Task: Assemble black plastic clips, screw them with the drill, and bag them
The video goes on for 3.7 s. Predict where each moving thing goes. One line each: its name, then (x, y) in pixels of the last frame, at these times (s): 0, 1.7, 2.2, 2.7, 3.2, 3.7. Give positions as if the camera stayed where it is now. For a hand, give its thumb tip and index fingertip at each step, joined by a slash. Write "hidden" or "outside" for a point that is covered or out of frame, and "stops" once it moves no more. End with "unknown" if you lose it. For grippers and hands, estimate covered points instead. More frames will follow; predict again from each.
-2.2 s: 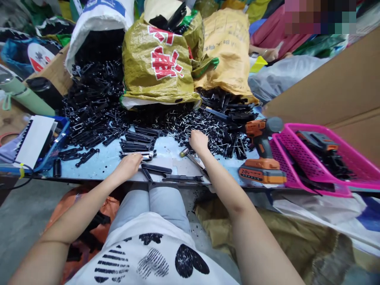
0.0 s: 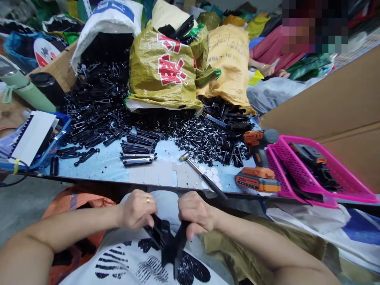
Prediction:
orange and grey cordless drill: (259, 159) (241, 136) (154, 112) (149, 117) (143, 123) (136, 137)
left hand: (151, 217)/(153, 213) (162, 148)/(154, 137) (162, 150)/(154, 138) unknown
right hand: (186, 235)/(187, 222) (214, 133)/(220, 131) (140, 119)/(142, 114) (138, 127)/(139, 124) (134, 135)/(138, 132) (129, 149)/(133, 145)

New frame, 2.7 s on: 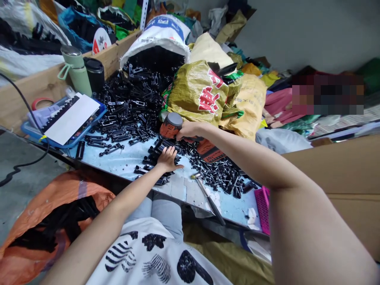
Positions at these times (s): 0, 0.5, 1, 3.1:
orange and grey cordless drill: (189, 135) (184, 141) (175, 155) hidden
right hand: (177, 141)/(178, 138) (175, 148)/(179, 147) (170, 160)/(171, 157) unknown

